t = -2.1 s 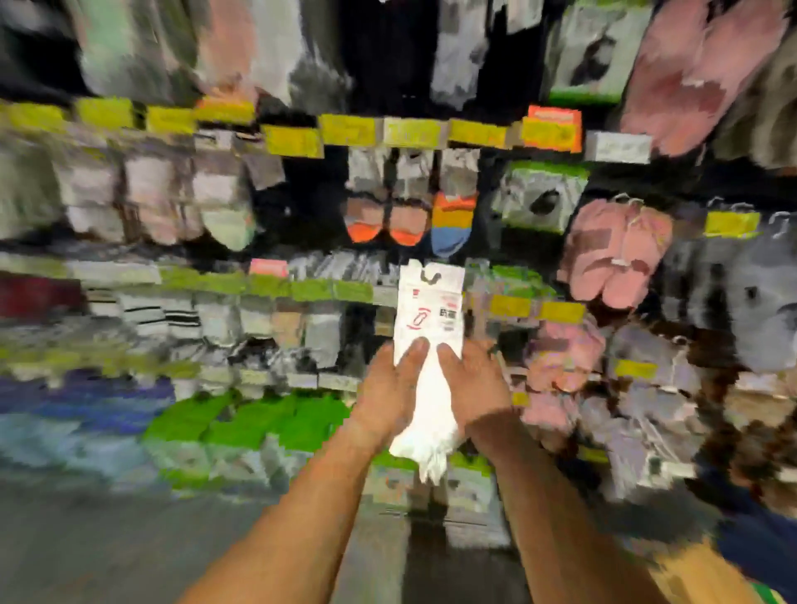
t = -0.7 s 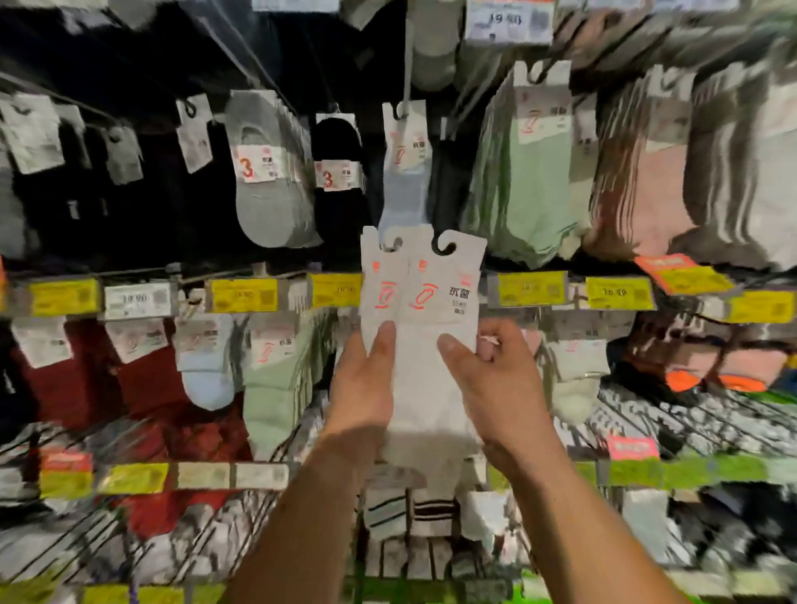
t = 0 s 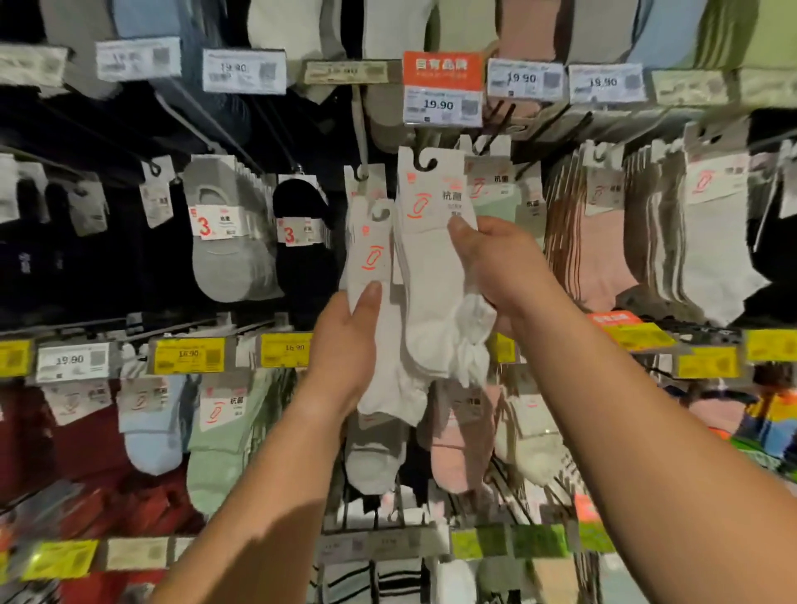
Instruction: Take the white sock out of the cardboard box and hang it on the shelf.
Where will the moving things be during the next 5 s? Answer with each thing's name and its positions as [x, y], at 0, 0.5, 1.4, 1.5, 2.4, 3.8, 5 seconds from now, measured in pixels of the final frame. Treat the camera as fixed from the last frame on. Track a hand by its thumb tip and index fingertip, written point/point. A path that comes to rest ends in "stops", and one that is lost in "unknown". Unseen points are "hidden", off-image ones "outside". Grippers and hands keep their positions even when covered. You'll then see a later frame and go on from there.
white socks with card hanger: [438, 268] [447, 232] [419, 236] [414, 238] hidden [426, 200] hidden
white socks with card hanger: [381, 311] [386, 289] [358, 285] [359, 281] [384, 273] [384, 258] [422, 240]
left hand: [373, 282]/[383, 284] [365, 260]/[381, 270] [335, 253]/[348, 263] [338, 250]/[351, 258] [352, 249]/[356, 249] [363, 236]/[377, 240] [419, 270]/[407, 270]
right hand: [449, 218]/[438, 239] [455, 184]/[454, 201] [424, 225]/[418, 202] [422, 232]/[415, 204] [405, 250]/[415, 265] [413, 220]/[413, 248] [429, 277]/[443, 262]

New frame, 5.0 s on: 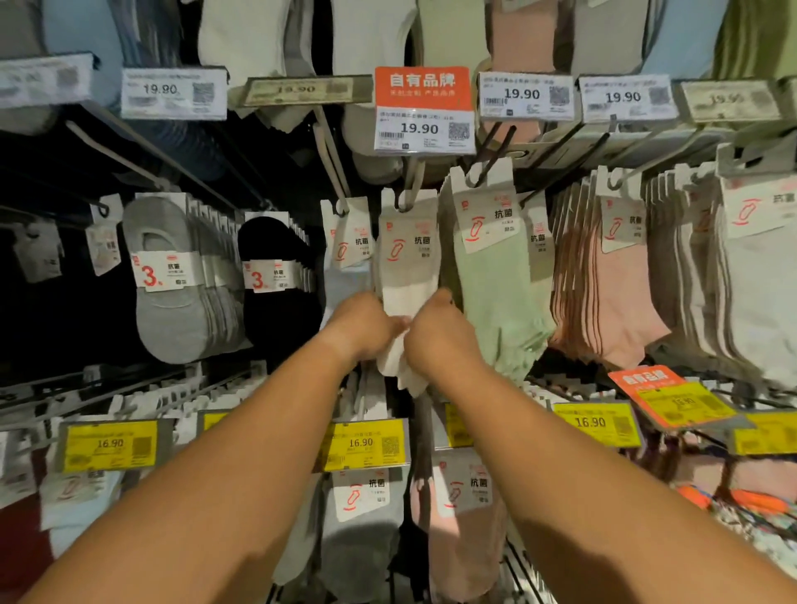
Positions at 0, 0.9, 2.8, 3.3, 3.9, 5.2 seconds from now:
white socks with card hanger: [408, 286] [410, 264] stops
left hand: [408, 318]/[395, 317] outside/[790, 534] unknown
right hand: [420, 328]/[436, 309] outside unknown

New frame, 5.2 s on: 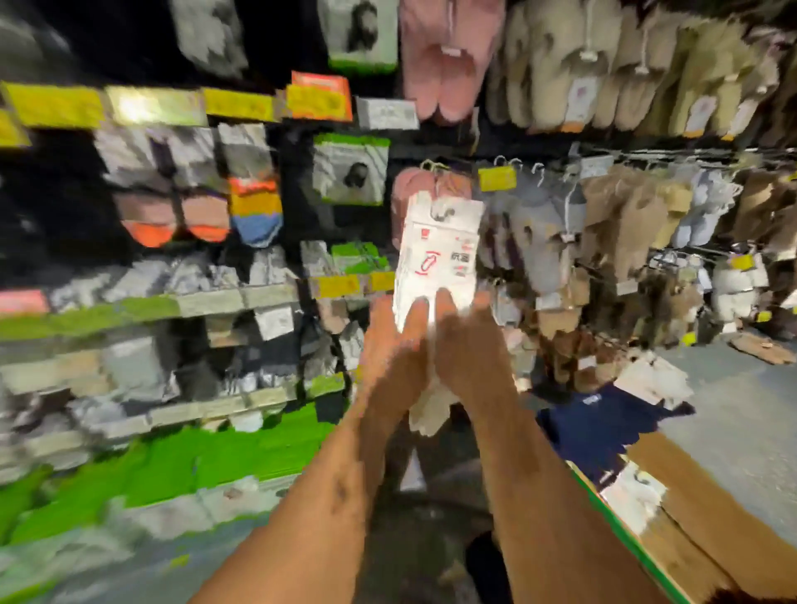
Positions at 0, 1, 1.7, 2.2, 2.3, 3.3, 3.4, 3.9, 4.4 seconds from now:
white socks with card hanger: [436, 305] outside outside outside outside outside outside outside outside
white socks with card hanger: [432, 308] outside outside outside outside outside outside outside outside
white socks with card hanger: [430, 308] outside outside outside outside outside outside outside outside
left hand: [424, 300]/[413, 297] outside outside outside outside outside outside outside outside
right hand: [440, 308]/[435, 306] outside outside outside outside outside outside outside outside

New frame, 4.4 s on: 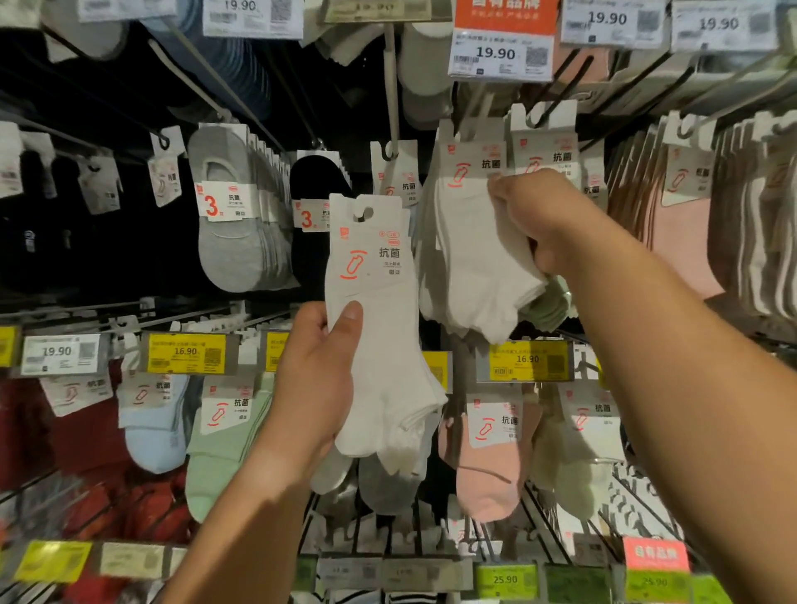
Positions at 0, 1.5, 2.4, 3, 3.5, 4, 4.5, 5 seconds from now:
white socks with card hanger: [481, 230] [461, 166] hidden hidden hidden hidden hidden hidden
white socks with card hanger: [380, 334] [432, 315] [482, 232] [460, 229] hidden hidden hidden hidden
white socks with card hanger: [376, 334] [374, 303] [379, 303] [390, 296] [467, 253] [478, 224] [458, 229] [462, 234]
left hand: [350, 303]/[357, 308] [364, 280]/[367, 280] [342, 275]/[350, 278] [354, 267]/[364, 270] [449, 208]/[463, 250] [471, 153]/[471, 201] [475, 243]/[445, 243] [435, 296]/[412, 264]
right hand: [491, 180]/[484, 187] [450, 275]/[454, 285] [503, 177]/[504, 198] [479, 224]/[494, 206] [502, 195]/[497, 225] [514, 139]/[500, 173] [474, 230]/[487, 230] [495, 308]/[506, 295]

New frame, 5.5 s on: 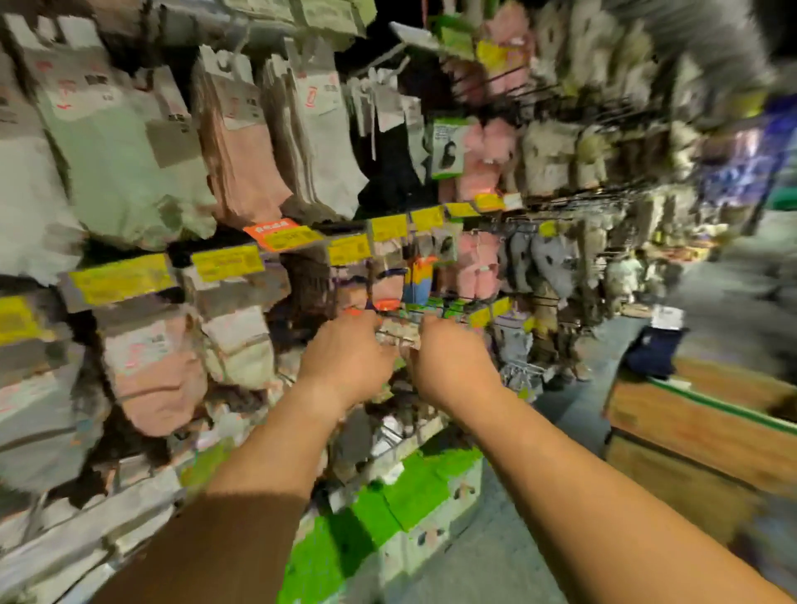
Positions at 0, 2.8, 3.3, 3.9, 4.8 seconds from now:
white socks with card hanger: hidden [687, 401] [703, 398] [742, 328] [644, 327]
white socks with card hanger: hidden [686, 401] [700, 398] [740, 328] [643, 328]
white socks with card hanger: hidden [684, 401] [698, 397] [739, 328] [642, 329]
left hand: [387, 343]/[370, 334] [691, 400]/[687, 408] [701, 389]/[709, 394] [735, 311]/[720, 318] [645, 306]/[621, 314]
right hand: [404, 343]/[413, 331] [686, 397]/[682, 396] [700, 397]/[695, 405] [741, 321]/[729, 315] [650, 302]/[621, 311]

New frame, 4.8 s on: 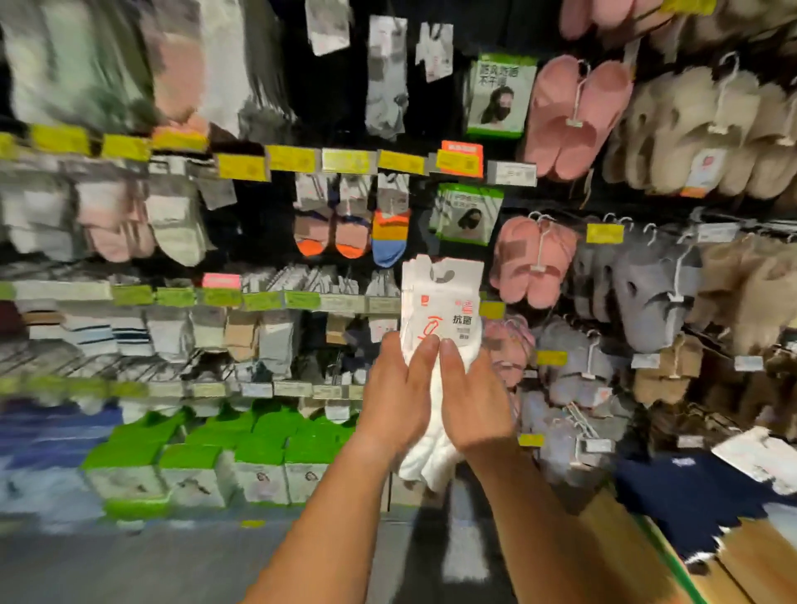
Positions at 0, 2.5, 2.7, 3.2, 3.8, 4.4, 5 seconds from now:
white socks with card hanger: [438, 367] outside outside outside outside [21, 53] outside
white socks with card hanger: [435, 367] outside outside outside outside outside outside
white socks with card hanger: [432, 367] outside outside outside outside outside outside
left hand: [433, 336]/[428, 338] outside outside outside outside outside outside
right hand: [446, 335]/[455, 340] outside outside outside outside [16, 3]/[47, 12] outside

